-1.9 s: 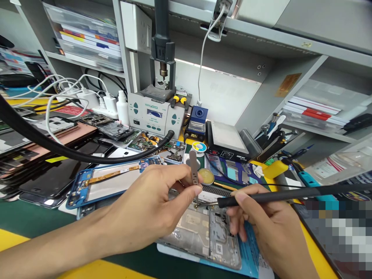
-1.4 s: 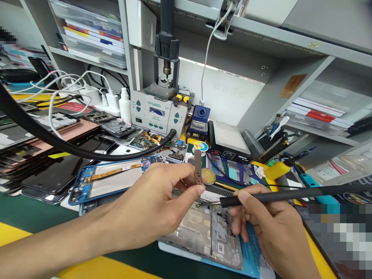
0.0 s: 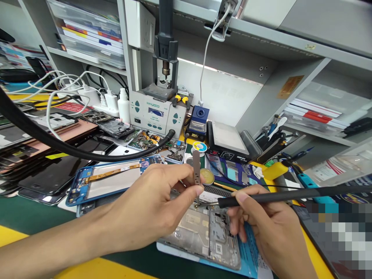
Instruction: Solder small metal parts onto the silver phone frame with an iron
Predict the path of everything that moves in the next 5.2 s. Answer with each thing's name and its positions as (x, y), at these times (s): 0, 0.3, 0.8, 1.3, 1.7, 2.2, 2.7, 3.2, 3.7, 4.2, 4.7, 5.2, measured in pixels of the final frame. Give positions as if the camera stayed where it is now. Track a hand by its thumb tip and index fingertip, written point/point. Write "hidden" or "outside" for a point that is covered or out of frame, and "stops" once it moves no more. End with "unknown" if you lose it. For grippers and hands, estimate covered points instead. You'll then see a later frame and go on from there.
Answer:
metal tweezers: (197, 179) (197, 179) (198, 179) (198, 180) (199, 180) (195, 177) (196, 177) (194, 175) (195, 175) (194, 174) (186, 160) (183, 164)
black soldering iron: (262, 198) (262, 198) (262, 198) (262, 199) (262, 198) (262, 197) (261, 200) (264, 201) (264, 203) (265, 204) (266, 194) (266, 192)
left hand: (204, 186)/(201, 193) (204, 185)/(201, 194) (204, 185)/(201, 193) (204, 185)/(203, 194) (204, 187)/(203, 195) (199, 182)/(201, 193) (199, 183)/(201, 191) (198, 180)/(201, 189) (198, 180)/(201, 190) (199, 180)/(201, 188) (195, 171)/(194, 177) (198, 178)/(191, 184)
right hand: (232, 187)/(236, 206) (232, 187)/(235, 206) (231, 186)/(234, 205) (232, 187)/(234, 204) (232, 187)/(234, 205) (232, 187)/(234, 202) (229, 189)/(231, 204) (231, 189)/(233, 199) (232, 192)/(234, 199) (233, 194)/(234, 199) (238, 183)/(244, 197) (241, 182)/(246, 195)

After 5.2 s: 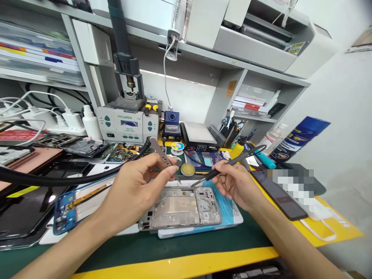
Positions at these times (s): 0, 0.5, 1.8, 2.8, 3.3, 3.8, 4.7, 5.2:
metal tweezers: (166, 160) (173, 173) (172, 171) stops
black soldering iron: (228, 164) (228, 169) (226, 168) (226, 169) (231, 174) stops
left hand: (179, 167)/(176, 174) (178, 178)/(185, 178) (178, 177)/(186, 176) (178, 177)/(185, 176) (175, 177)/(182, 174) stops
right hand: (211, 163)/(217, 172) (207, 170)/(213, 178) (207, 167)/(212, 180) (209, 168)/(213, 178) (213, 179)/(213, 179) stops

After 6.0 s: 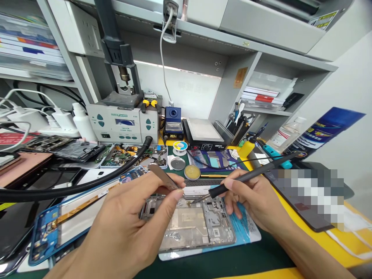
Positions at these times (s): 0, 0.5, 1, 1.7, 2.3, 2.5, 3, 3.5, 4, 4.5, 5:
right hand: (219, 178)/(226, 192) (219, 176)/(222, 194) (219, 175)/(223, 192) (215, 178)/(224, 194) (215, 175)/(224, 200) stops

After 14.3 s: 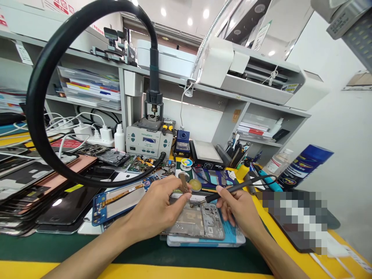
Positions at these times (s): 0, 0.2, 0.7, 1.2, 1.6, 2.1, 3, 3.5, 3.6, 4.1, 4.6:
right hand: (212, 185)/(218, 208) (214, 184)/(218, 209) (212, 184)/(218, 208) (214, 183)/(218, 208) (212, 184)/(219, 208) (212, 185)/(218, 209) (210, 187)/(217, 210) (211, 186)/(218, 209) (211, 187)/(218, 209) (213, 184)/(219, 208) (209, 186)/(209, 196)

